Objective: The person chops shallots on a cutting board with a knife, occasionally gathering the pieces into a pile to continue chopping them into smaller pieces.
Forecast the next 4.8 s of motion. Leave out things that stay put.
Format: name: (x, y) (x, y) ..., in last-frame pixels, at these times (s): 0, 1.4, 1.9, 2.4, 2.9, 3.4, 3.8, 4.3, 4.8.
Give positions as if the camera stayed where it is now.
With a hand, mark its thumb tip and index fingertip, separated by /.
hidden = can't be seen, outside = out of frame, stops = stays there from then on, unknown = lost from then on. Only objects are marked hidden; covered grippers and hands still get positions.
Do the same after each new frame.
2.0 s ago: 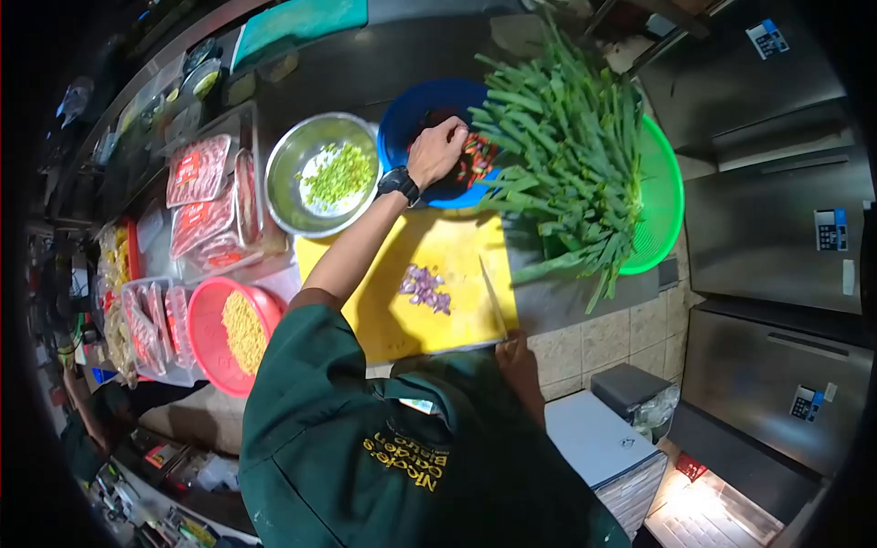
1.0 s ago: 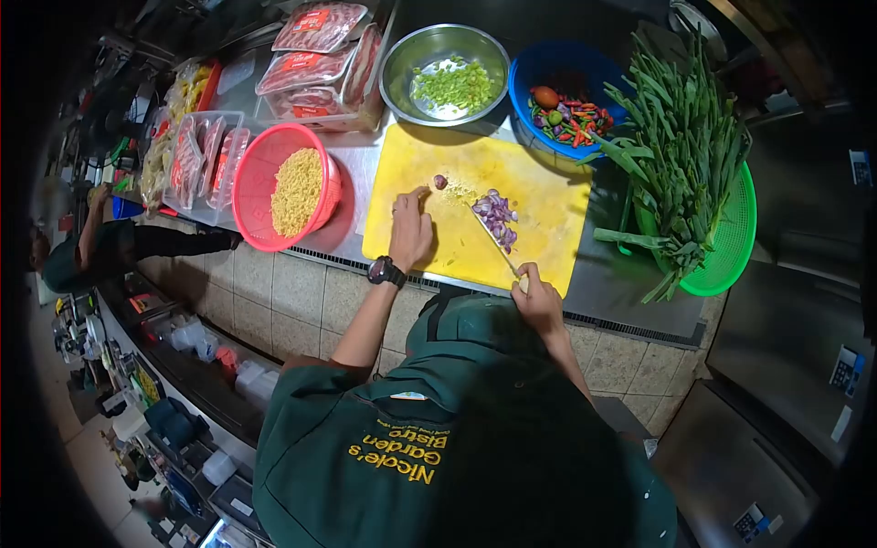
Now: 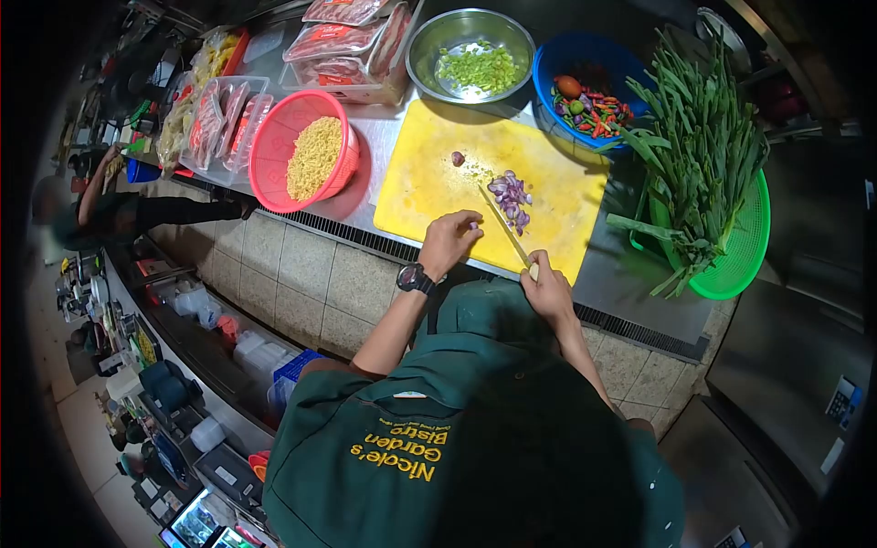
kitchen knife: (510, 232) (492, 265) (502, 237) (476, 221) (475, 222) (483, 232) (474, 220) (476, 229) (463, 210)
peeled purple shallot: (469, 225) (417, 215) (470, 233) (480, 232) stops
left hand: (482, 234)/(478, 220) (421, 218)/(406, 199) (472, 235)/(468, 227) (483, 236)/(475, 231) (482, 238)/(477, 232) (482, 240)/(478, 233) (479, 240)/(479, 233) stops
right hand: (524, 272)/(533, 259) (520, 295)/(524, 279) (517, 272)/(525, 260) (498, 257)/(505, 241) (495, 256)/(500, 243) (500, 271)/(507, 262) (495, 260)/(500, 250) (500, 264)/(505, 259) (486, 248)/(490, 233)

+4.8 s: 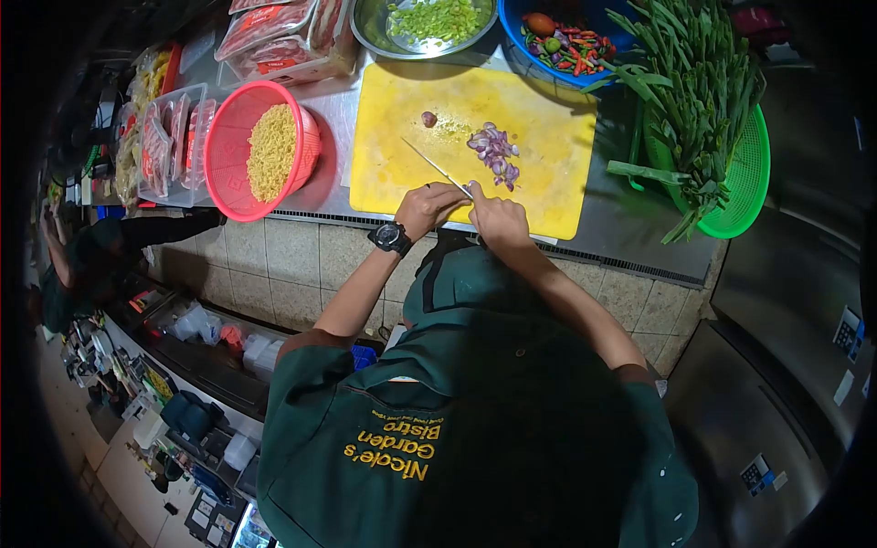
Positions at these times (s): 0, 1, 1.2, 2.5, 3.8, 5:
kitchen knife: (444, 174) (441, 168) (452, 184) (496, 214) (486, 207) (477, 205)
left hand: (461, 204)/(464, 196) (457, 205)/(462, 197) (455, 205)/(462, 199) (463, 200)/(463, 194) (440, 209)/(442, 198) (448, 202)/(448, 197)
right hand: (476, 211)/(478, 194) (472, 203)/(471, 184) (489, 215)/(487, 202) (532, 245)/(534, 234) (518, 240)/(524, 229) (515, 230)/(516, 220)

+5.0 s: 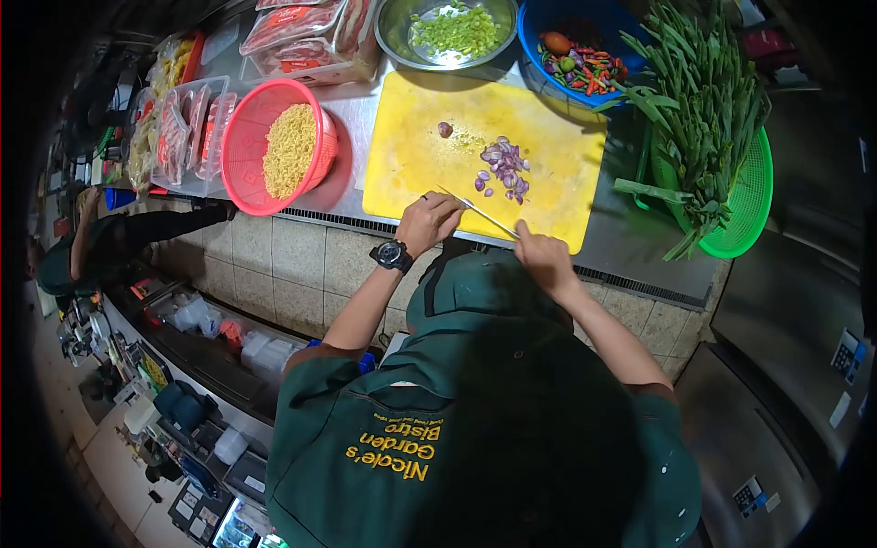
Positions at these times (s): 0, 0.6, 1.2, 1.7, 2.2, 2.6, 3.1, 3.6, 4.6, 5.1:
kitchen knife: (486, 216) (532, 200) (538, 207) (538, 212) (504, 230) (501, 193) (485, 204) (481, 204) (464, 190) (499, 199)
peeled purple shallot: (465, 204) (480, 194) (471, 175) (486, 175) (467, 180) (456, 204) (467, 203) (473, 198) stops
left hand: (459, 211)/(459, 206) (481, 202)/(479, 194) (472, 181)/(469, 173) (487, 179)/(484, 170) (433, 169)/(429, 163) (455, 205)/(454, 198) (463, 207)/(458, 201) (468, 204)/(468, 200) stops
right hand: (522, 242)/(524, 233) (553, 241)/(562, 235) (553, 252)/(562, 246) (552, 255)/(560, 247) (536, 260)/(541, 251) (522, 228)/(531, 219) (510, 238)/(516, 228) (514, 233)/(516, 215) (496, 220)/(497, 209) (533, 227)/(536, 209)

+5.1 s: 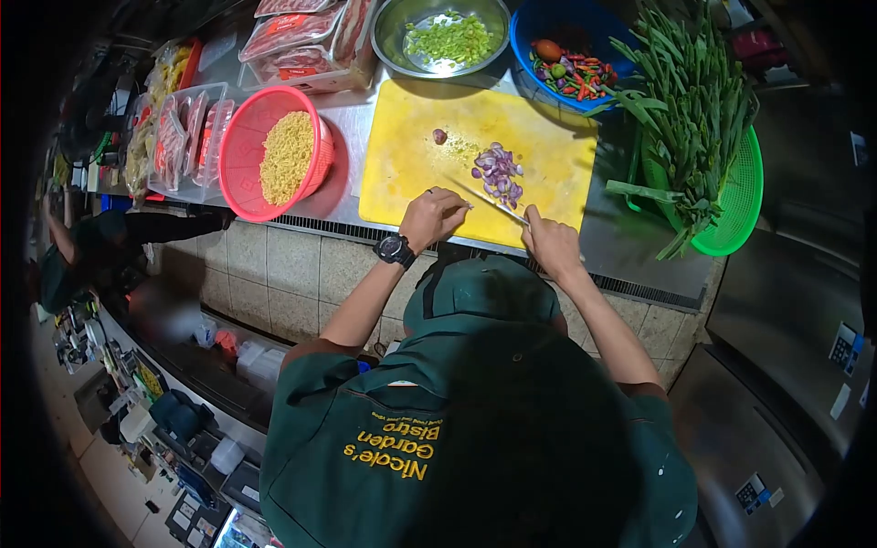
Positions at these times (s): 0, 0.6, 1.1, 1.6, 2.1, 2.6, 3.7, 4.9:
round reddish shallot: (440, 137) (443, 140) (461, 186) (463, 187) (467, 186) (471, 180) (465, 194) (464, 192)
left hand: (462, 210)/(462, 206) (448, 147)/(442, 138) (452, 195)/(452, 185) (462, 196)/(461, 185) (468, 191)/(465, 184) (473, 188)/(468, 180) (466, 200)/(461, 194) (470, 199)/(463, 192)
right hand: (527, 231)/(530, 214) (533, 234)/(541, 228) (509, 239)/(517, 232) (510, 236)/(518, 228) (517, 234)/(526, 226) (522, 235)/(530, 229) (509, 237)/(517, 228) (510, 237)/(519, 230)

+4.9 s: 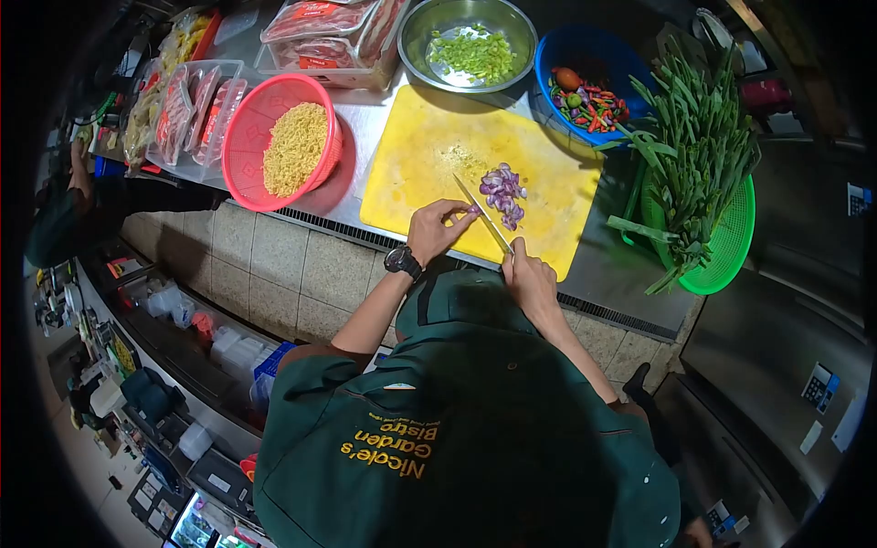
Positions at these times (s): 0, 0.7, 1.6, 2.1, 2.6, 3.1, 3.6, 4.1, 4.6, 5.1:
kitchen knife: (486, 219) (484, 220) (495, 236) (506, 250) (520, 260) (532, 251) (500, 239) (502, 244) (483, 222) (491, 226)
shallot half: hidden hidden (482, 211) (482, 211) (485, 218) (479, 230) (484, 226) stops
left hand: (474, 216)/(467, 208) (472, 215)/(470, 209) (463, 202)/(462, 194) (451, 209)/(454, 200) (487, 225)/(485, 218) (483, 235)/(476, 228) (483, 234)/(482, 226) stops
right hand: (507, 258)/(517, 252) (504, 260)/(513, 252) (516, 271)/(524, 265) (529, 282)/(536, 278) (544, 298)/(549, 294) (548, 285)/(555, 280) (520, 274)/(529, 266) (523, 278)/(532, 270) (507, 258)/(510, 247) (515, 261)/(521, 253)

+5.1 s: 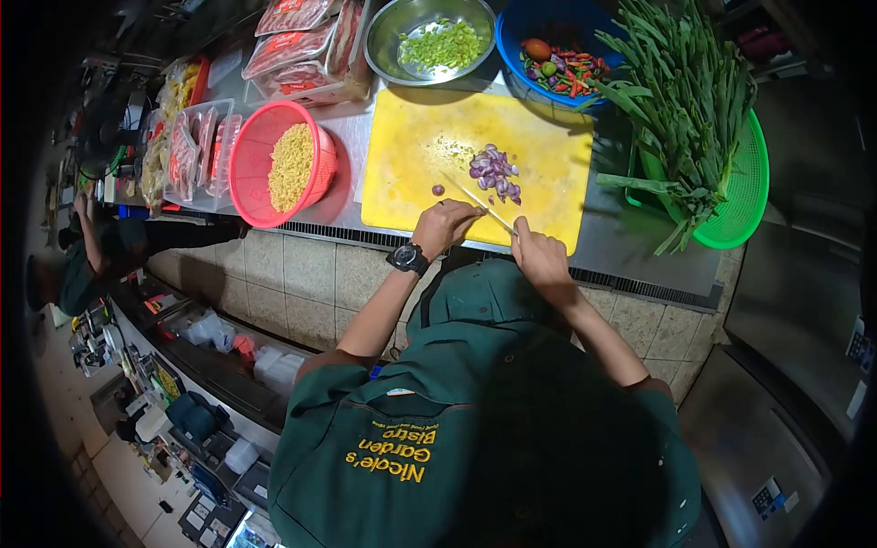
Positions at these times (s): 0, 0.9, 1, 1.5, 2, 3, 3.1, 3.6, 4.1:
kitchen knife: (485, 208) (473, 186) (478, 194) (484, 213) (503, 210) (509, 212) (508, 212) (509, 213) (498, 230)
left hand: (476, 219)/(477, 213) (473, 218)/(473, 212) (474, 220)/(474, 213) (475, 220)/(476, 212) (488, 216)/(479, 207) (487, 215)/(480, 211) (487, 214)/(480, 210) (485, 209)/(479, 205) (433, 196)/(427, 185)
right hand: (515, 239)/(520, 230) (504, 222)/(507, 210) (510, 228)/(514, 217) (515, 242)/(519, 233) (522, 244)/(528, 237) (527, 245)/(535, 238) (527, 245)/(535, 238) (526, 248)/(535, 241) (526, 258)/(533, 248)

